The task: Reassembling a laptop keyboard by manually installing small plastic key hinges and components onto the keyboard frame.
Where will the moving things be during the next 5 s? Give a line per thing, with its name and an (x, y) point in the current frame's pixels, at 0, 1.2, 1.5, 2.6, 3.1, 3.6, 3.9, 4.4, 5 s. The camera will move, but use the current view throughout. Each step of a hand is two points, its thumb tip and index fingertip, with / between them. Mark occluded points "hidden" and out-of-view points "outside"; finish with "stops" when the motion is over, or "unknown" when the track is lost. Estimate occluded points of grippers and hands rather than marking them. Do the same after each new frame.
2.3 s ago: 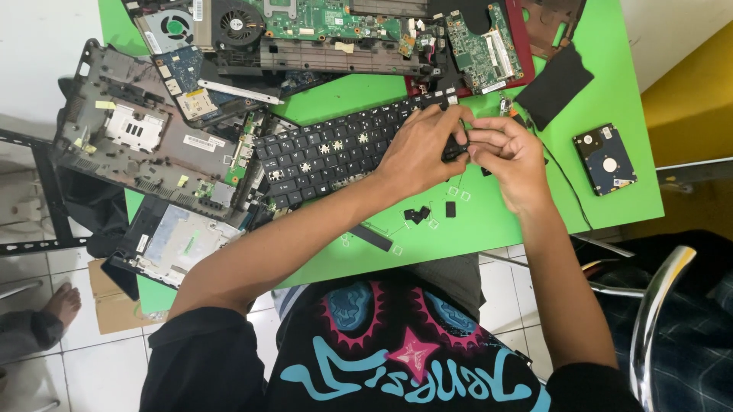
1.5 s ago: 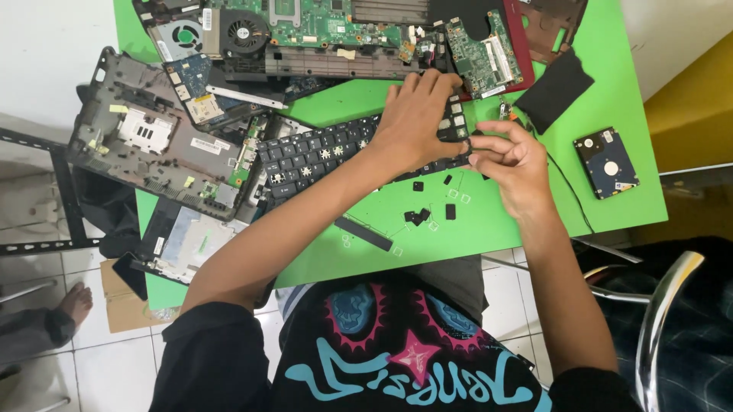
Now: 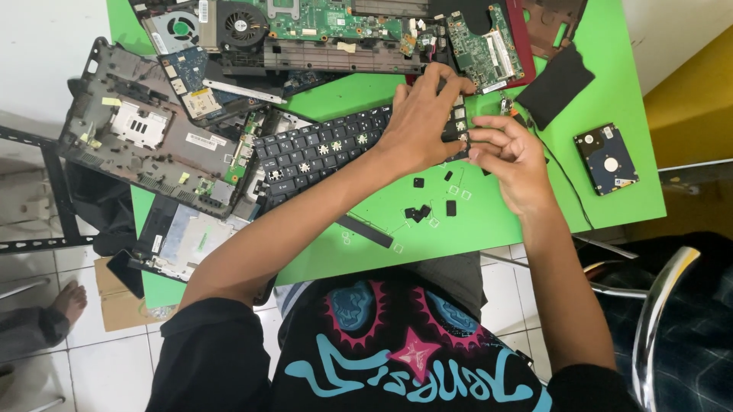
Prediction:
left hand: (464, 146)/(469, 91) (465, 145)/(466, 93) (465, 147)/(468, 94) (458, 139)/(482, 84) (455, 132)/(488, 91) (463, 136)/(488, 91) (466, 127)/(495, 94) (457, 122)/(479, 81) (469, 121)/(478, 74)
right hand: (470, 154)/(475, 123) (472, 154)/(476, 122) (471, 153)/(476, 123) (471, 158)/(463, 138) (474, 155)/(473, 142) (474, 154)/(472, 143) (476, 151)/(474, 143) (425, 191)/(425, 177) (417, 195)/(423, 176)

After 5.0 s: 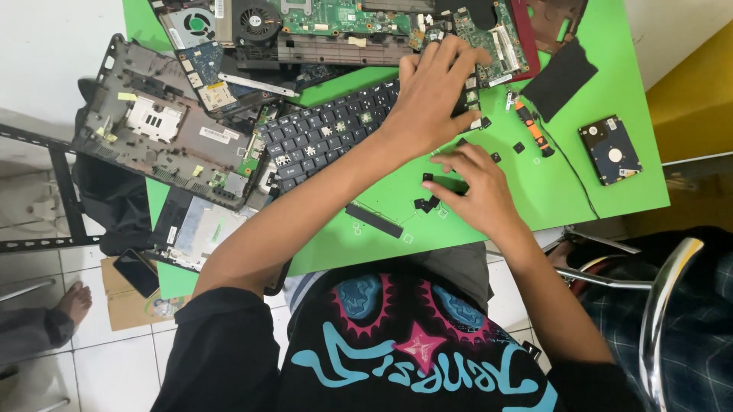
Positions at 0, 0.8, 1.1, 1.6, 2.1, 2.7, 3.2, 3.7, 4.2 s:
small black keycap: (427, 177) (477, 129) (476, 126) (474, 124) (476, 121) (481, 122) (515, 130) (508, 137) (492, 147)
left hand: (477, 111)/(486, 64) (468, 115)/(488, 70) (465, 116)/(489, 73) (467, 118)/(485, 74) (467, 110)/(486, 73) (475, 119)/(494, 74) (472, 101)/(504, 52) (471, 102)/(503, 39) (462, 83)/(494, 35)
right hand: (426, 185)/(432, 166) (482, 134)/(482, 125) (477, 129)/(480, 120) (471, 133)/(478, 116) (472, 129)/(476, 118) (477, 132)/(481, 120) (520, 133)/(520, 127) (514, 139)/(513, 131) (499, 147)/(500, 141)

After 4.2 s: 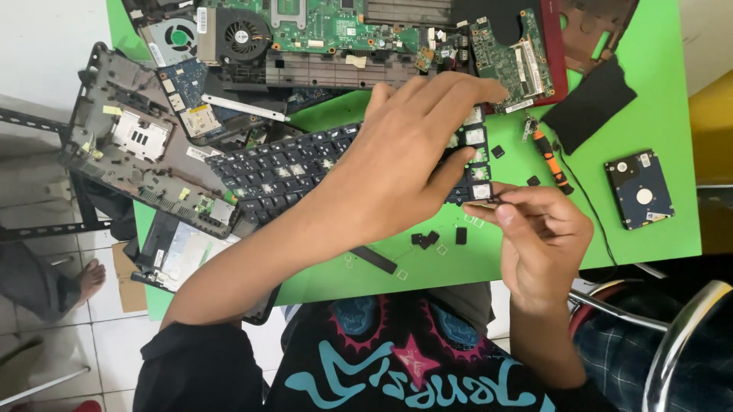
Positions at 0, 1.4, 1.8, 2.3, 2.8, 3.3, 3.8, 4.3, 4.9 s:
black laptop keyboard: (357, 174) (350, 185) (357, 175) (346, 178) (340, 175) (343, 168) (347, 166) stops
small black keycap: (496, 200) (490, 193) (493, 184) (484, 184) (488, 170) (525, 166) (518, 182) (502, 195) (475, 178)
left hand: (460, 146)/(500, 100) (452, 147)/(468, 65) (460, 157)/(485, 101) (465, 155)/(455, 150) (457, 127)/(447, 134) (463, 149)/(445, 130) (460, 147)/(447, 129) (462, 147)/(449, 125) (459, 151)/(449, 132)
right hand: (502, 206)/(505, 197) (492, 194)/(501, 181) (495, 184)/(510, 177) (487, 189)/(504, 191) (486, 181)/(494, 177) (536, 175)/(526, 174) (530, 187)/(520, 191) (497, 203)/(510, 198) (473, 182)/(476, 185)

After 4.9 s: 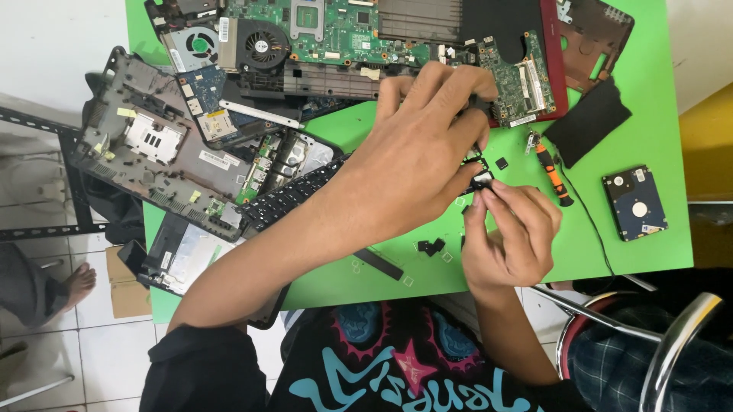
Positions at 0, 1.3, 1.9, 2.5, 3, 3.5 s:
black laptop keyboard: (366, 174) (363, 178) (363, 179) (362, 178) (364, 177) (369, 189)
left hand: (472, 161)/(464, 142) (475, 163)/(464, 144) (476, 165)/(465, 148) (477, 159)/(461, 144) (461, 149)/(471, 147) (485, 174)/(468, 175)
right hand: (482, 191)/(486, 193) (484, 188)/(482, 185) (480, 180)/(484, 183) (474, 186)/(489, 167) stops

